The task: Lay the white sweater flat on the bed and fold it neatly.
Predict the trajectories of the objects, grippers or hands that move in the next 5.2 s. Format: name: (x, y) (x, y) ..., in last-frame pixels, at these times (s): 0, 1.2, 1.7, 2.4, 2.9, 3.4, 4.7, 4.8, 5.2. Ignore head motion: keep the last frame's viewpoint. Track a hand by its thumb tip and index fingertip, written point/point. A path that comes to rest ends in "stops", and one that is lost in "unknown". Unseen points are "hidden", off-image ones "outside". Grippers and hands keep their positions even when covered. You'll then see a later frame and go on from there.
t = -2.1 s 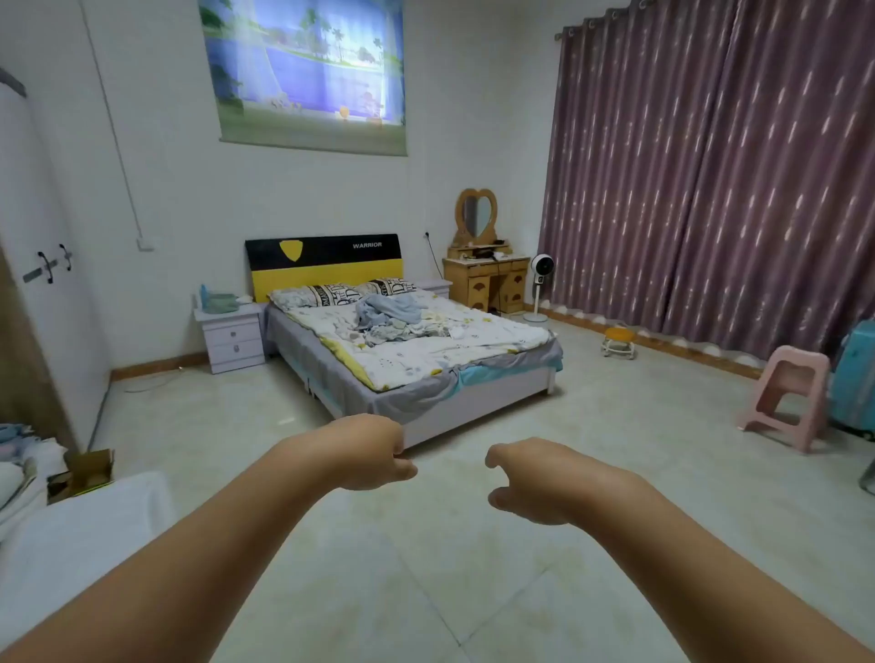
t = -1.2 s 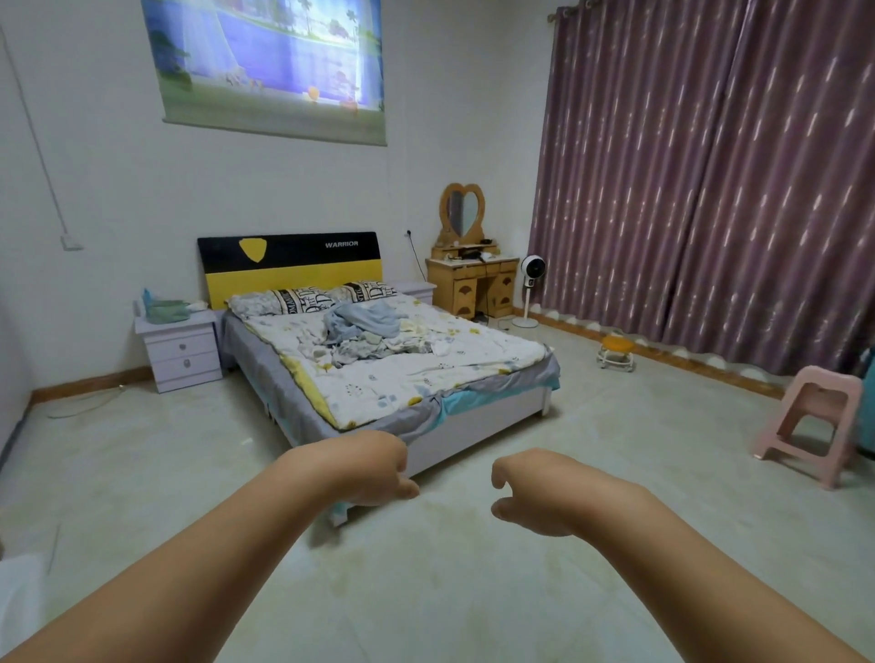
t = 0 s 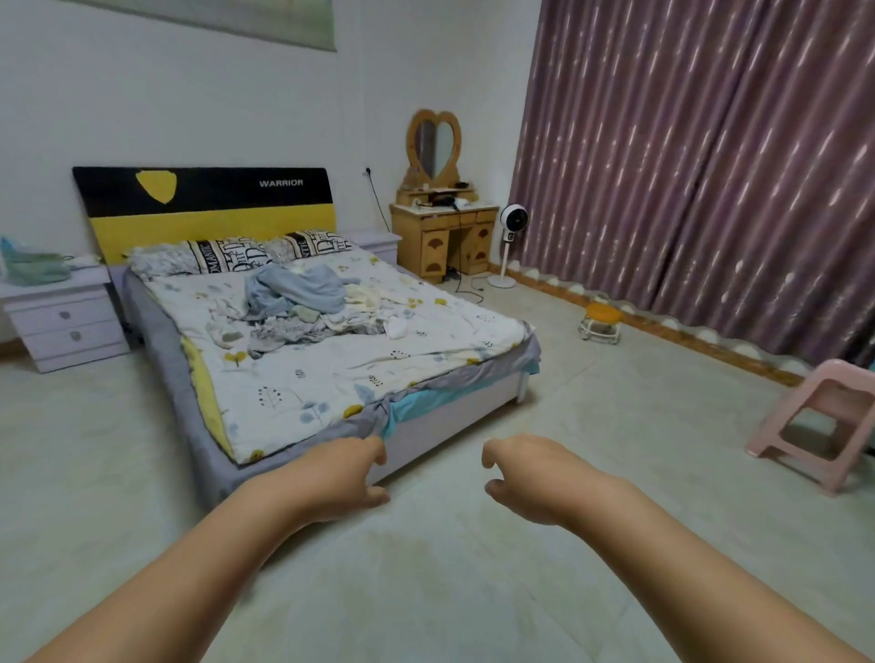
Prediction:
left hand: (393, 487)/(389, 452) (461, 319)/(451, 316) (447, 302)/(437, 301) (442, 277)/(431, 280) (407, 271)/(399, 274) (392, 271)/(385, 275) (362, 301)/(359, 300) (360, 303)/(357, 298) (368, 306)/(367, 311)
right hand: (489, 471)/(490, 458) (507, 311)/(500, 310) (483, 292)/(480, 294) (467, 272)/(461, 274) (434, 267)/(431, 270) (417, 261)/(413, 265) (369, 302)/(367, 289) (370, 309)/(367, 298) (379, 304)/(376, 306)

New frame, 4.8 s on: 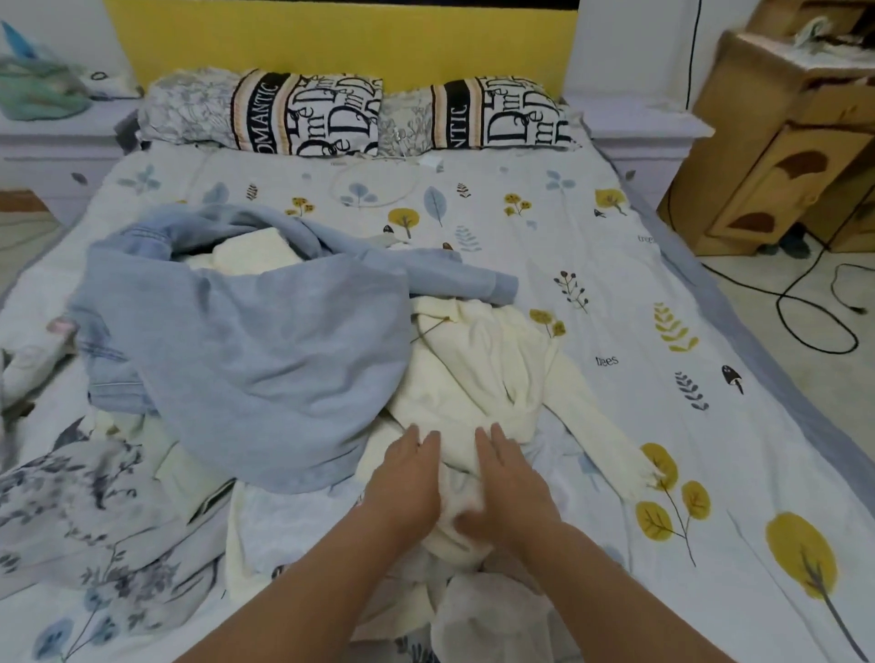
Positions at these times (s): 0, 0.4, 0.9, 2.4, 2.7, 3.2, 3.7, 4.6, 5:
cream-white knit sweater: (472, 390) (469, 413) (552, 496) hidden hidden hidden hidden hidden outside
left hand: (421, 474)/(432, 427) (442, 511)/(448, 500) outside unknown
right hand: (453, 510)/(477, 428) (475, 579)/(464, 560) (619, 483)/(582, 529) unknown

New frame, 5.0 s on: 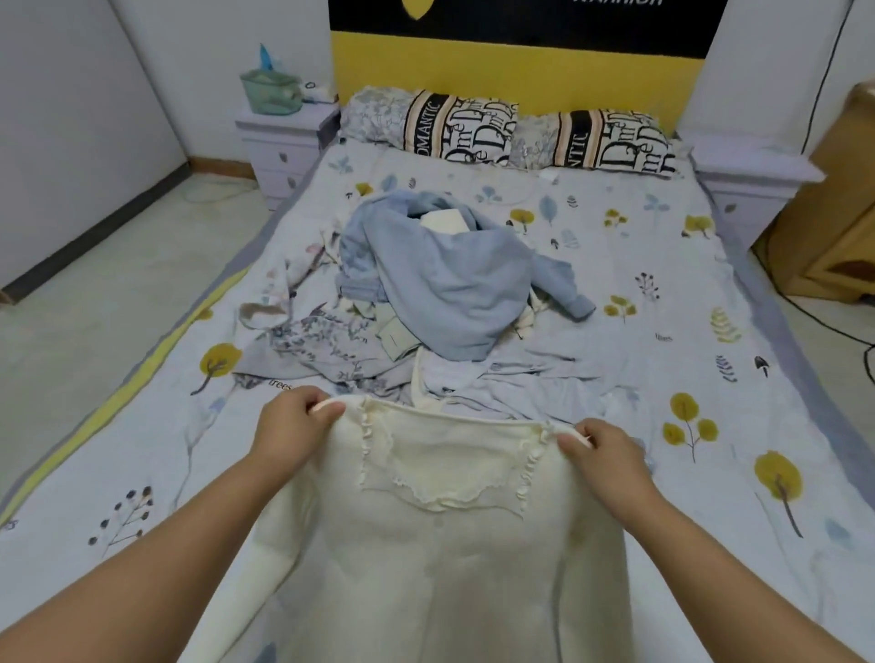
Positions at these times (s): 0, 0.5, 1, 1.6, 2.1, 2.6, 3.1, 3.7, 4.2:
cream-white knit sweater: (444, 540) (446, 507) (455, 506) (466, 488) (466, 488) (466, 488) (466, 488) (449, 486) (457, 484)
white garment with black print: (506, 383) (506, 383) (506, 383) (523, 348) (549, 331) (557, 315) stops
grey floral garment: (321, 353) (321, 353) (321, 353) (321, 353) (321, 353) (437, 353) (429, 358) stops
left hand: (337, 403)/(335, 414) (377, 382)/(375, 387) (433, 371)/(414, 378) (480, 373)/(466, 348) (505, 378)/(518, 351) (496, 376)/(493, 356) (426, 373)/(425, 370) (389, 398)/(382, 403) (429, 420)/(423, 396)
right hand: (562, 434)/(567, 445) (531, 405)/(534, 407) (562, 422)/(603, 436) (539, 404)/(560, 393) (563, 368)/(592, 359) (540, 364)/(549, 366) (543, 389)/(557, 372) (546, 434)/(552, 445) (514, 430)/(537, 411)

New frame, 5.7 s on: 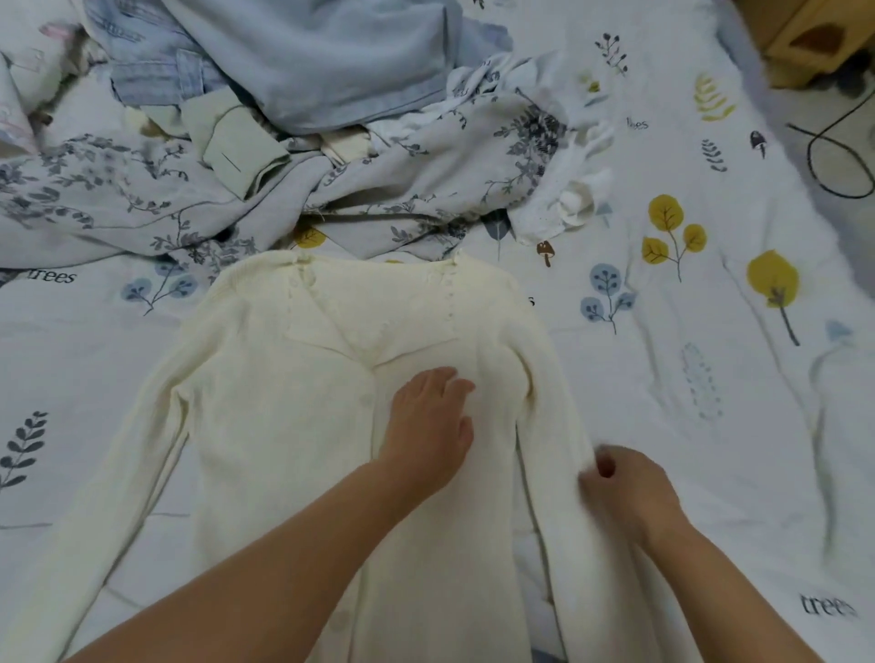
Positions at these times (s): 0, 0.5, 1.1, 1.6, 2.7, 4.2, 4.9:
cream-white knit sweater: (362, 458) (353, 454) (330, 450) (342, 458) (357, 457) (335, 444) (374, 455)
left hand: (466, 409)/(471, 372) (512, 375)/(512, 378) (372, 384)/(347, 378) (302, 562)/(331, 534) (190, 651)/(212, 631) (117, 392)/(160, 406) (271, 353)/(281, 323)
right hand: (586, 477)/(596, 484) (471, 454)/(476, 432) (341, 473)/(332, 452) (411, 309)/(414, 303) (503, 289)/(515, 291) (201, 433)/(172, 445) (322, 419)/(354, 400)

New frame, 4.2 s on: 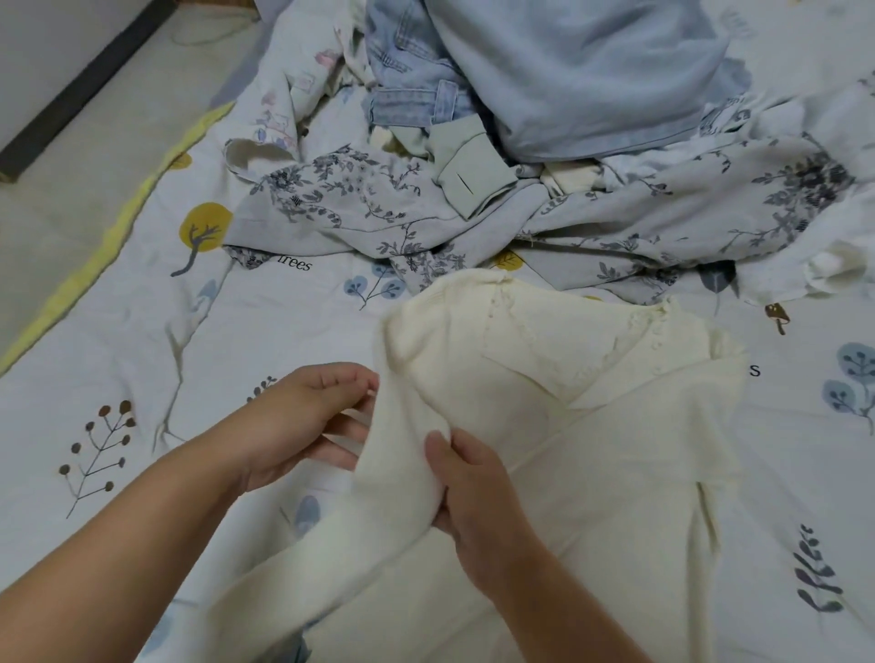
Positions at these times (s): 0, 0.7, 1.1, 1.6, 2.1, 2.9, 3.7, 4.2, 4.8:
cream-white knit sweater: (533, 478) (540, 492) (538, 498) (536, 494) (534, 492) (529, 511) (529, 511) (550, 426) (553, 389)
left hand: (370, 383)/(397, 402) (464, 367)/(472, 339) (456, 371)/(471, 337) (391, 306)/(389, 289) (382, 308)/(384, 285) (517, 498)/(516, 445) (290, 610)/(407, 592) (423, 402)/(419, 416) (431, 307)/(425, 308)
right hand: (423, 436)/(398, 440) (512, 446)/(539, 433) (637, 495)/(636, 475) (648, 609)/(623, 606) (630, 589)/(628, 578) (609, 561)/(598, 511) outside (738, 483)/(749, 522) (715, 368)/(727, 380)

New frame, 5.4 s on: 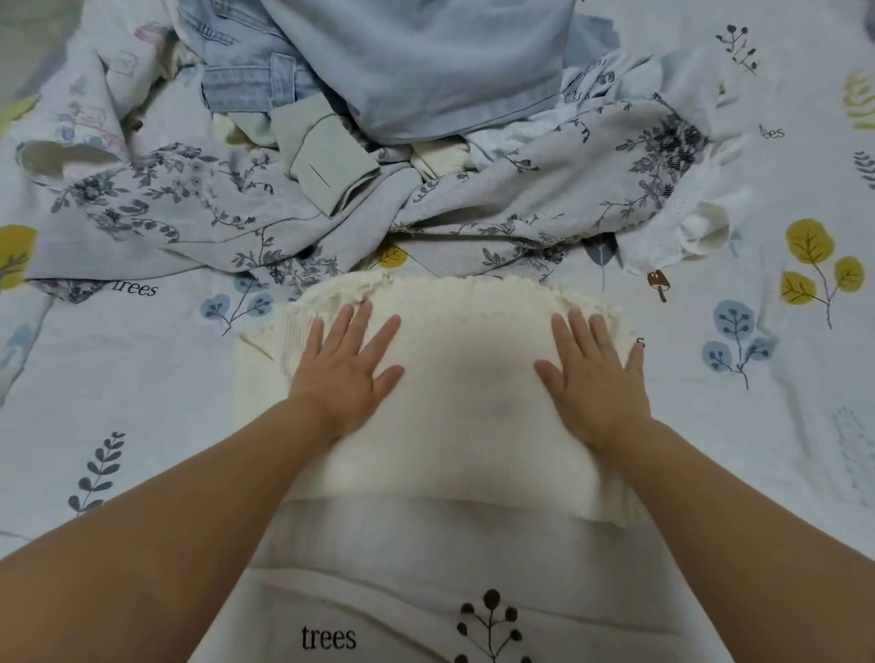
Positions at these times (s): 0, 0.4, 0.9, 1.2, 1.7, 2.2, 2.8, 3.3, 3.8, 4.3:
cream-white knit sweater: (451, 396) (451, 396) (458, 411) (455, 410) (363, 383) (355, 382) (362, 393) (351, 395) (344, 406) (109, 426)
left hand: (401, 363)/(393, 310) (314, 430)/(297, 388) (292, 463)/(304, 416) (434, 428)/(425, 376) (368, 270)/(425, 296) (324, 355)/(296, 318) (356, 379)/(352, 343) (267, 356)/(223, 356) (288, 414)/(275, 364) outside
right hand: (541, 357)/(558, 314) (600, 449)/(629, 426) (621, 474)/(633, 474) (593, 429)/(609, 448) (375, 406)/(391, 309) (352, 384)/(350, 335) (376, 402)/(414, 349) (403, 388)/(452, 354) (369, 429)/(406, 395) (143, 460)/(181, 395)

